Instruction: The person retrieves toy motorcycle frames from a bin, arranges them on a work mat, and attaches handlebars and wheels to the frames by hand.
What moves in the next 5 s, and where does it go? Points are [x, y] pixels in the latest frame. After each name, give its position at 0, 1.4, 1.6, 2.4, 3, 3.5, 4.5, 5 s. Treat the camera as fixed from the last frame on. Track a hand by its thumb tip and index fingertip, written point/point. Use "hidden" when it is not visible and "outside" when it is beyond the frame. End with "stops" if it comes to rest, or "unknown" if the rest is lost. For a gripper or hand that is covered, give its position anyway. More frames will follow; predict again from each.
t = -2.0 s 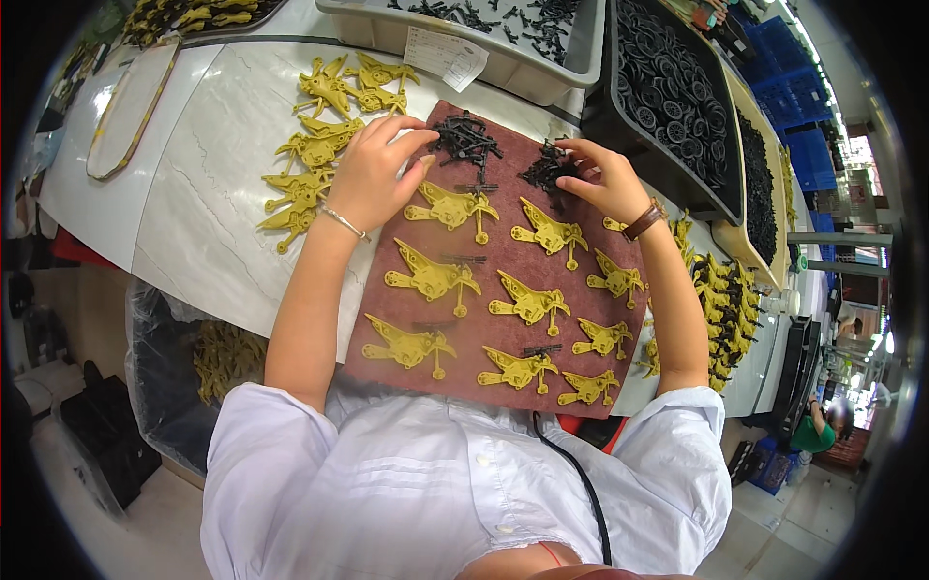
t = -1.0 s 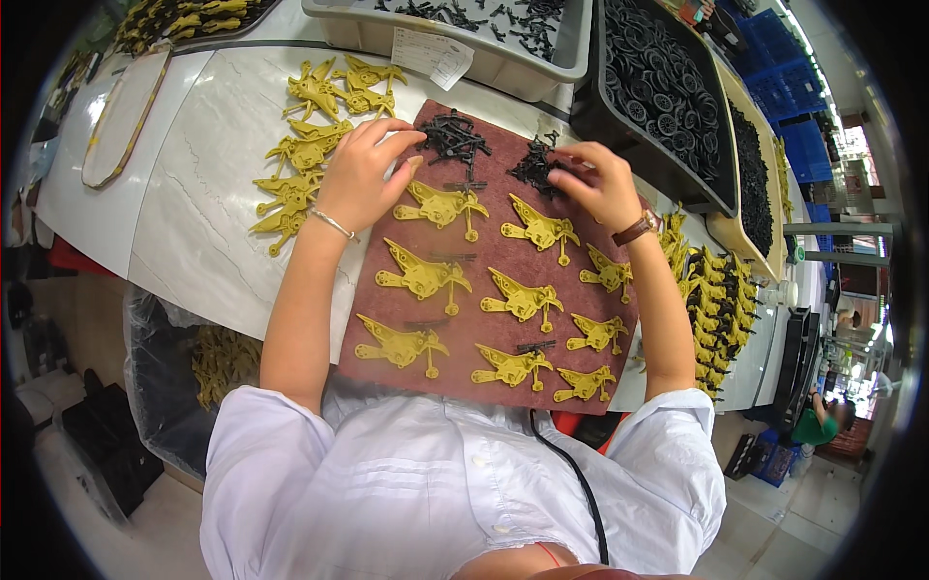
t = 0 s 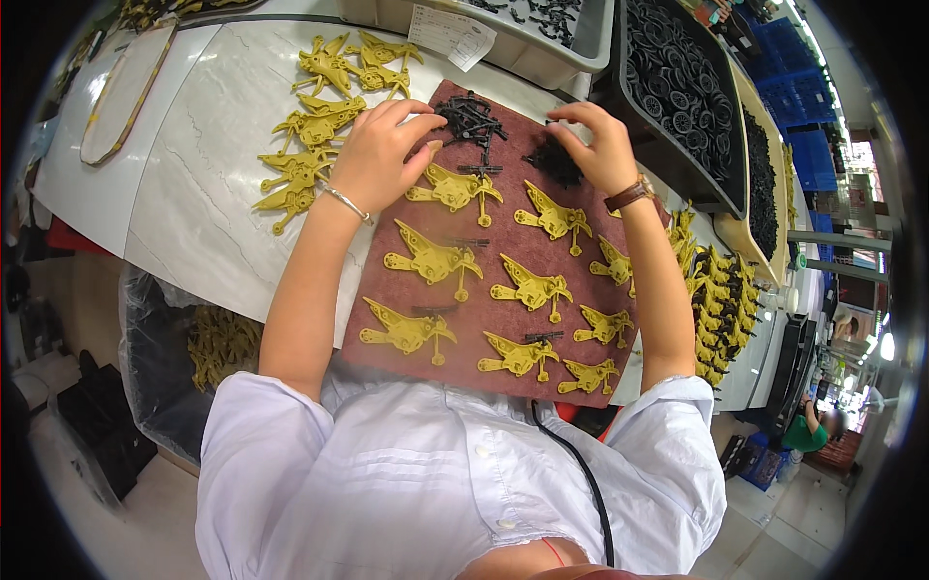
black toy handlebar: hidden hidden [491, 102] [587, 189] [563, 200] [569, 201] [581, 204] [581, 204]
black toy handlebar: hidden hidden hidden hidden hidden hidden [577, 241] [544, 263]
left hand: [432, 147]/[438, 124] [432, 141]/[438, 111] [432, 129]/[433, 93] [568, 185]/[564, 175] [533, 224]/[554, 196] [531, 224]/[569, 208] [558, 285]/[558, 262] [511, 294]/[538, 270]
right hand: [552, 130]/[549, 118] [474, 134]/[481, 116] [492, 116]/[486, 110] [613, 189]/[593, 184] [576, 205]/[576, 197] [578, 199]/[580, 189] [583, 266]/[579, 251] [552, 274]/[556, 262]

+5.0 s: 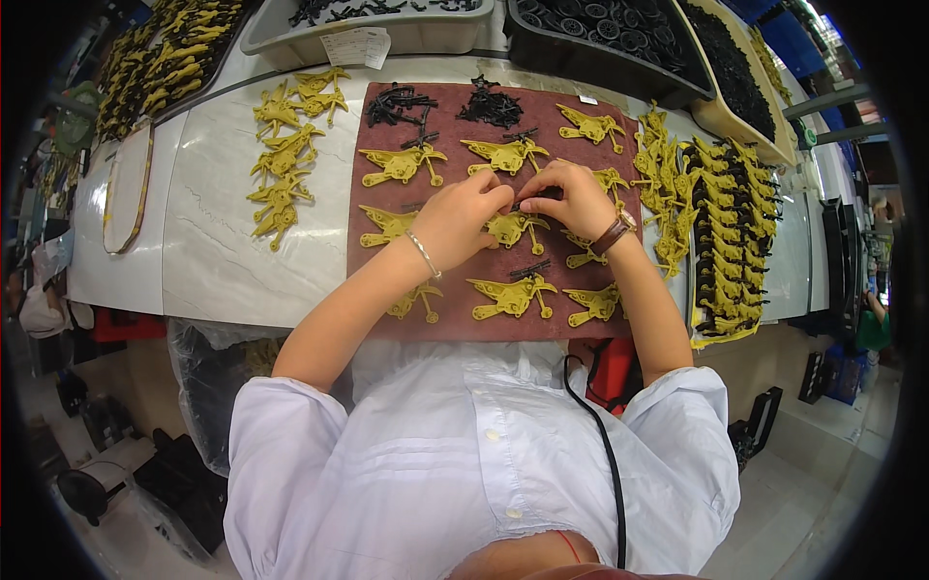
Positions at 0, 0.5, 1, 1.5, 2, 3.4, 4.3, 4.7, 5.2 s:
black toy handlebar: hidden hidden [584, 189] [623, 209] [616, 275] stops
black toy handlebar: hidden hidden hidden hidden hidden hidden [571, 176] [651, 191] [603, 221]
left hand: [491, 241]/[503, 209] [492, 242]/[508, 206] [493, 238]/[529, 213] [495, 237]/[528, 206] [583, 321]/[595, 301] [431, 121]/[414, 108] [555, 194]/[560, 180] [392, 113]/[399, 102] [396, 92]/[395, 86]
right hand: [525, 211]/[526, 198] [537, 206]/[544, 197] [592, 199]/[583, 188] [629, 220]/[626, 208] [622, 279]/[620, 270] [621, 271]/[629, 271] [574, 201]/[573, 180] [652, 205]/[649, 193] [613, 224]/[610, 213]

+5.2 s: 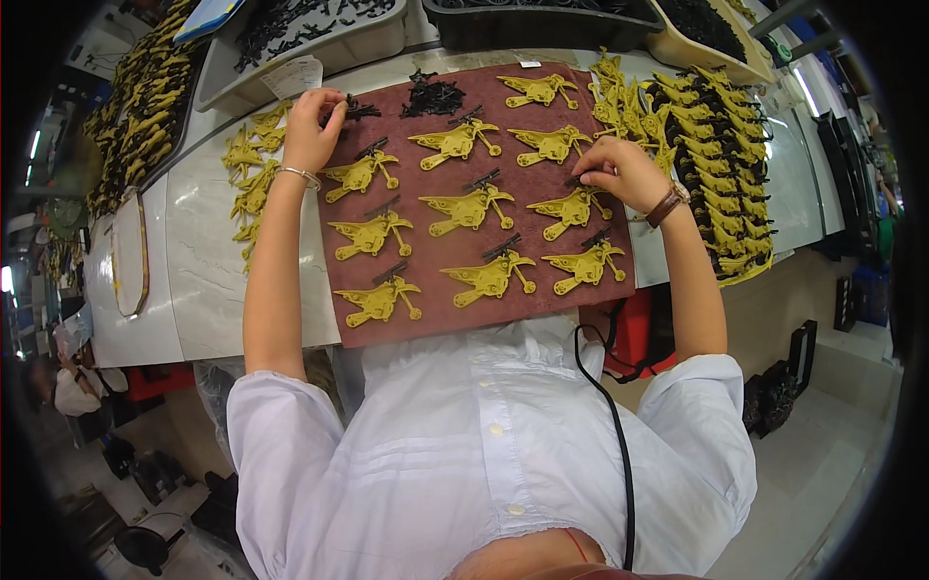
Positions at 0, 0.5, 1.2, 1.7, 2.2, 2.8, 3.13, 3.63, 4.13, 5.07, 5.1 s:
left hand: [343, 108]/[341, 102] [553, 222]/[538, 194] [569, 231]/[577, 189] [566, 234]/[576, 195] [571, 224]/[572, 185] [550, 139]/[545, 122] [542, 164]/[544, 135] [539, 159]/[573, 133] [374, 106]/[378, 86] [544, 72]/[536, 63] [547, 74]/[540, 65]
right hand: [586, 182]/[581, 172] [587, 183]/[579, 174] [591, 186]/[584, 174] [589, 188]/[576, 173] [587, 186]/[591, 169] [571, 134]/[570, 127] [577, 124]/[574, 119] [574, 125]/[570, 119] [577, 115]/[577, 109] [541, 123]/[537, 100] [542, 123]/[538, 101]

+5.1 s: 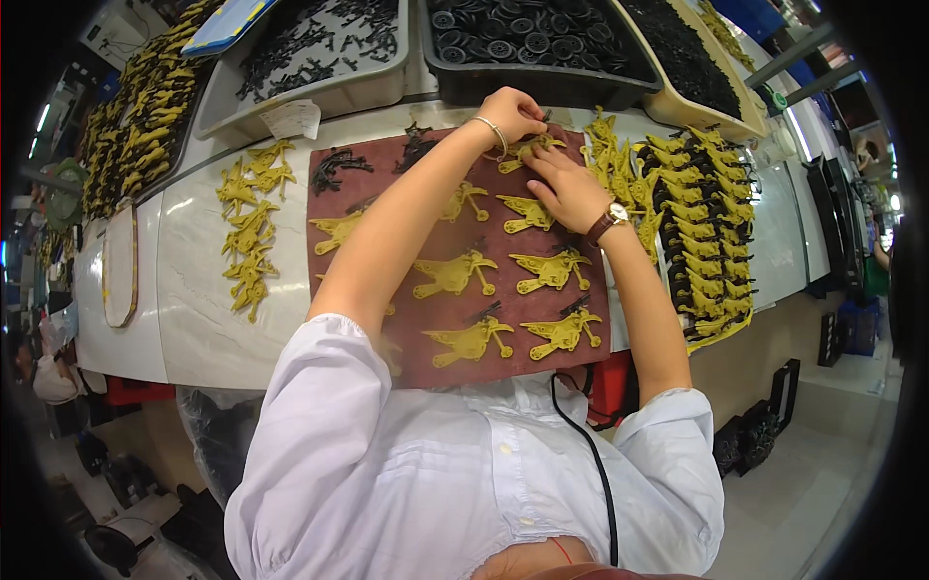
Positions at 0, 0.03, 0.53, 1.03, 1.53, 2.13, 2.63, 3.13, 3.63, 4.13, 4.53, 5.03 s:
black toy handlebar: [544, 119] [548, 119] [546, 131] hidden hidden hidden [529, 133] stops
bunch of black toy wheels: hidden hidden hidden hidden hidden hidden hidden [478, 42] [519, 23] [383, 183] [364, 209] [355, 203]
left hand: [541, 132]/[534, 121] [544, 133]/[537, 122] [542, 136]/[539, 127] [531, 151]/[543, 141] [362, 167]/[376, 150] [303, 232]/[310, 217] [286, 225]/[288, 212] [295, 233]/[297, 217] unknown
right hand: [533, 185]/[531, 161] [533, 185]/[532, 161] [536, 186]/[533, 163] [535, 185]/[534, 165] [535, 154]/[535, 141] [434, 156]/[436, 128] [481, 64]/[465, 30] [474, 63]/[459, 44] [511, 3]/[503, 1] [370, 173]/[344, 165] [339, 218]/[325, 195] [333, 214]/[329, 190]

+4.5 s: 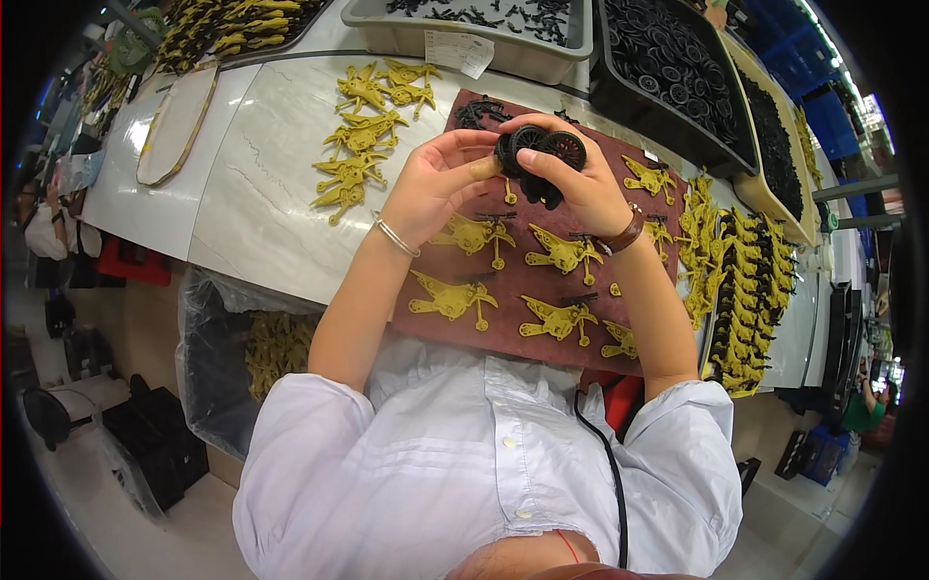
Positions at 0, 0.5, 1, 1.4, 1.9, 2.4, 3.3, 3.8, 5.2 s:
bunch of black toy wheels: [546, 162] [522, 154] [542, 170] [544, 174] [558, 173] [536, 183] [511, 227] [533, 284] [537, 308]
black spoked toy wheel: [511, 154] [482, 156] [442, 178] stops
black spoked toy wheel: hidden hidden hidden hidden [510, 182] [439, 217] [435, 229] stops
black spoked toy wheel: hidden hidden hidden hidden hidden hidden hidden [472, 274] [421, 299]
left hand: [489, 161]/[496, 138] [468, 157]/[463, 138] [428, 178]/[429, 166] [437, 173]/[430, 162] [496, 187]/[492, 175] [428, 212]/[431, 199] [464, 217]/[472, 201] [463, 267]/[470, 257] [418, 294]/[416, 284]
right hand: [522, 159]/[507, 132] [499, 153]/[496, 130] [530, 167]/[528, 152] [532, 170]/[530, 157] [538, 165]/[530, 154] [525, 190]/[524, 170] [497, 253]/[490, 235] [511, 291]/[502, 276] [514, 309]/[510, 288]

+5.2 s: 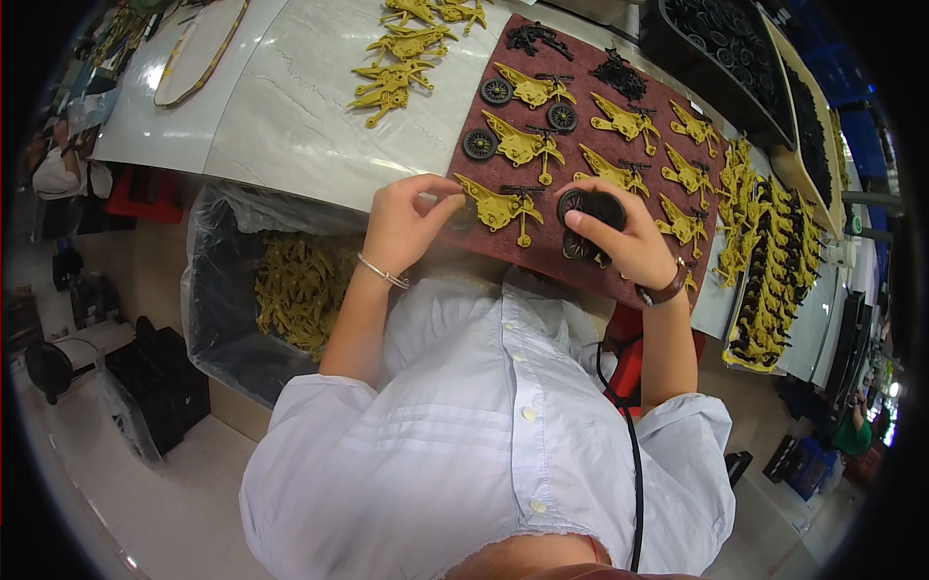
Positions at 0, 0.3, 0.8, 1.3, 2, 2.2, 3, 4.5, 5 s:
bunch of black toy wheels: [589, 223] [564, 256] [532, 257] [541, 262] [583, 293] [592, 296] [577, 172] [646, 233] [628, 264]
left hand: [457, 204]/[455, 195] [451, 200]/[449, 190] [466, 210]/[463, 194] [521, 245]/[514, 239] [521, 241]/[505, 243] [515, 238]/[510, 214] [473, 222]/[487, 192] [553, 172]/[546, 157] [587, 271]/[589, 255]
right hand: [567, 221]/[562, 201] [544, 261]/[541, 234] [523, 259]/[529, 219] [530, 259]/[538, 215] [572, 276]/[571, 272] [597, 263]/[579, 266] [560, 155]/[565, 158] [658, 204]/[649, 207] [652, 237]/[638, 238]

